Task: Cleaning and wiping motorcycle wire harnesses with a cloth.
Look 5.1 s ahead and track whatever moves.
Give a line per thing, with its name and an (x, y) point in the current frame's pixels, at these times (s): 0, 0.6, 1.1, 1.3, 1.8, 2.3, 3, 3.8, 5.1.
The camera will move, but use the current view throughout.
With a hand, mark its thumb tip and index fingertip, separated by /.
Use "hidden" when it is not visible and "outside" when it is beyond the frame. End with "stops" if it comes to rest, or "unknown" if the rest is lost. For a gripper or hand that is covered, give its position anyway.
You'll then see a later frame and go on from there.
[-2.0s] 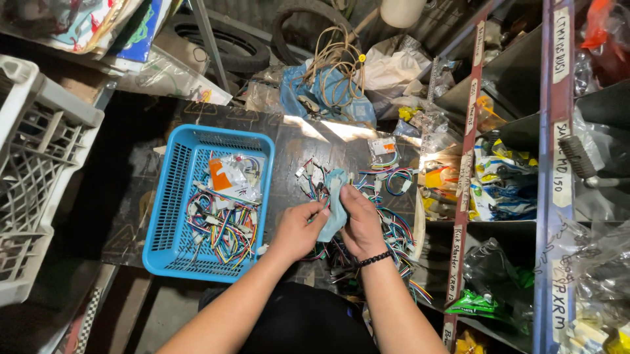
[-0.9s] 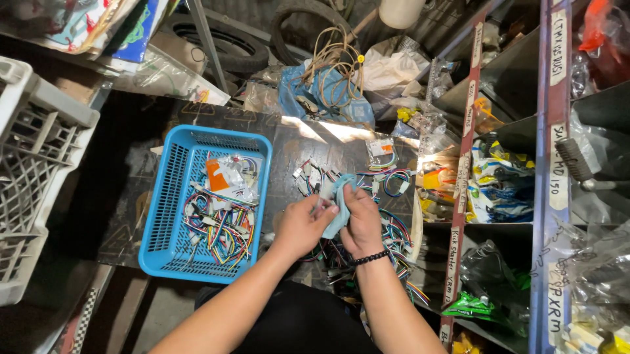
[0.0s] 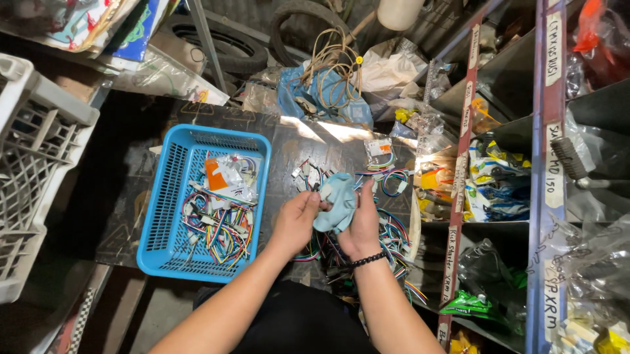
light blue cloth: (337, 203) (328, 213) (327, 218) (326, 213) (325, 219) (327, 213) (326, 211) (330, 209) (322, 221)
left hand: (315, 196)/(326, 207) (318, 202)/(323, 208) (319, 207)/(322, 213) (321, 207)/(324, 214) (319, 207)/(323, 214) (323, 206)/(321, 206) (316, 199)/(321, 208) (320, 202)/(324, 212) (312, 201)/(314, 202)
right hand: (371, 182)/(341, 182) (341, 194)/(332, 191) (334, 198)/(329, 191) (337, 197)/(332, 195) (331, 200)/(328, 196) (337, 192)/(332, 197) (332, 195)/(329, 193) (342, 193)/(338, 192) (329, 195)/(327, 196)

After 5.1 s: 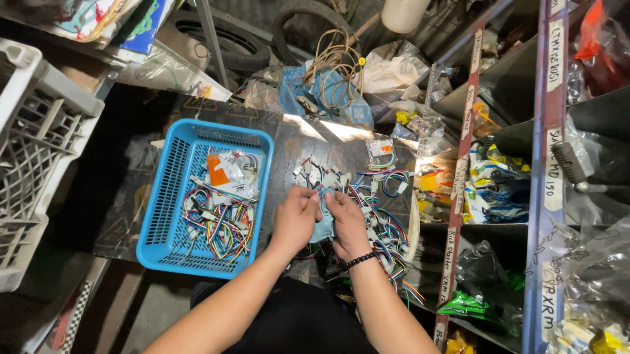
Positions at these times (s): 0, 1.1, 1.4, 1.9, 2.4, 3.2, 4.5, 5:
light blue cloth: (323, 218) (326, 212) (334, 207) (344, 204) (338, 206) (338, 207) (347, 207) (348, 209)
multicolored wire harness with white connectors: (321, 194) (326, 198) (332, 199) (336, 205) (333, 205) (332, 206) (340, 206) (342, 208)
left hand: (315, 198)/(316, 199) (322, 208)/(321, 215) (331, 205)/(331, 215) (326, 213)/(328, 215) (330, 210)/(328, 215) (329, 212)/(328, 217) (333, 214)/(334, 218) (334, 217)/(334, 220)
right hand: (331, 193)/(328, 194) (335, 194)/(333, 199) (345, 190)/(342, 192) (361, 185)/(360, 191) (351, 187)/(350, 194) (350, 189)/(348, 195) (362, 188)/(359, 195) (365, 189)/(362, 198)

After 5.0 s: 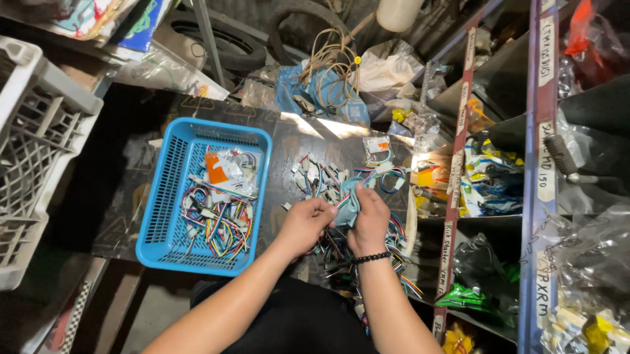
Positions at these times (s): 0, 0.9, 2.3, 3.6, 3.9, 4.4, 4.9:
light blue cloth: (346, 204) (337, 212) (329, 211) (347, 201) (324, 197) (263, 218) (249, 214)
multicolored wire harness with white connectors: (341, 203) (341, 198) (337, 200) (332, 208) (313, 201) (263, 192) (246, 196)
left hand: (333, 211)/(333, 215) (327, 213)/(330, 210) (322, 221)/(324, 214) (308, 232)/(311, 226) (286, 220)/(293, 221) (252, 216)/(258, 216) (233, 217)/(236, 217)
right hand: (363, 183)/(359, 192) (351, 195)/(346, 203) (342, 195)/(340, 204) (364, 179)/(362, 182) (339, 170)/(333, 177) (254, 204)/(256, 209) (251, 203)/(251, 209)

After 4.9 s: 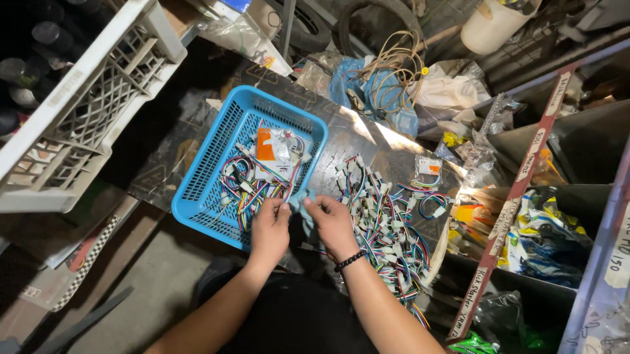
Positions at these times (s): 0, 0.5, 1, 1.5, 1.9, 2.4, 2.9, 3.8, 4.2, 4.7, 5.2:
light blue cloth: (302, 209) (324, 214) (373, 229) (382, 251) (379, 256) (383, 256) (381, 261) (387, 261) (391, 259) (384, 254) (392, 252)
left hand: (284, 206)/(286, 206) (308, 213)/(296, 193) (367, 230)/(361, 213) (385, 244)/(384, 229) (386, 243)/(387, 232) (382, 237)/(380, 228) (378, 239)/(379, 231) (379, 237)/(388, 231) (384, 232)/(391, 226) (383, 231)/(391, 224) (394, 235)/(400, 229)
right hand: (308, 200)/(305, 205) (331, 201)/(330, 213) (379, 229)/(377, 227) (390, 241)/(397, 236) (390, 239)/(390, 232) (393, 241)/(397, 233) (391, 245)/(399, 234) (395, 244)/(400, 226) (399, 235)/(403, 219) (399, 229)/(395, 220) (411, 235)/(407, 229)

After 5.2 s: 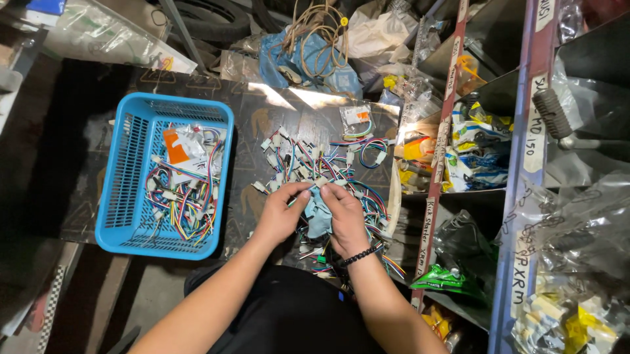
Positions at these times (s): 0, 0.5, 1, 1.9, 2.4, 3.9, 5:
light blue cloth: (317, 212) (327, 210) (330, 215) (327, 215) (328, 211) (303, 212) (178, 212)
thin wire harness with white connectors: (312, 187) (320, 187) (323, 190) (320, 199) (318, 202) (289, 207) (190, 198)
left hand: (307, 195)/(313, 187) (315, 197)/(320, 188) (320, 198)/(325, 193) (319, 204)/(322, 202) (318, 209)/(321, 206) (289, 214)/(293, 211) (188, 207)/(196, 208)
right hand: (329, 190)/(327, 185) (337, 188)/(335, 184) (341, 192)/(337, 189) (339, 198)/(337, 188) (333, 195)/(331, 190) (305, 196)/(305, 195) (183, 198)/(178, 187)

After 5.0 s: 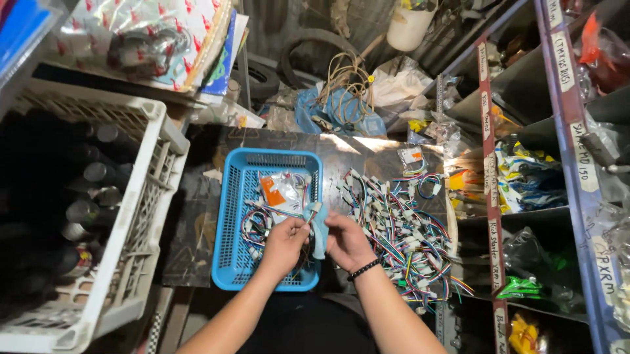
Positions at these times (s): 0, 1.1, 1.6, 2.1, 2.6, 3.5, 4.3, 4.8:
light blue cloth: (317, 228) (362, 232) (375, 223) (365, 226) (357, 237) (353, 233) (362, 222) (357, 232)
thin wire harness with white connectors: (304, 220) (347, 231) (357, 226) (351, 226) (349, 230) (342, 227) stops
left hand: (307, 227)/(310, 229) (344, 238)/(346, 235) (353, 233)/(356, 231) (347, 226)/(352, 232) (346, 238)/(345, 238) (343, 235)/(342, 233) stops
right hand: (321, 216)/(315, 208) (361, 214)/(359, 212) (374, 205)/(372, 203) (364, 211)/(358, 212) (355, 223)/(350, 228) (357, 220)/(353, 219) (368, 212)/(369, 213) (358, 219)/(361, 221)

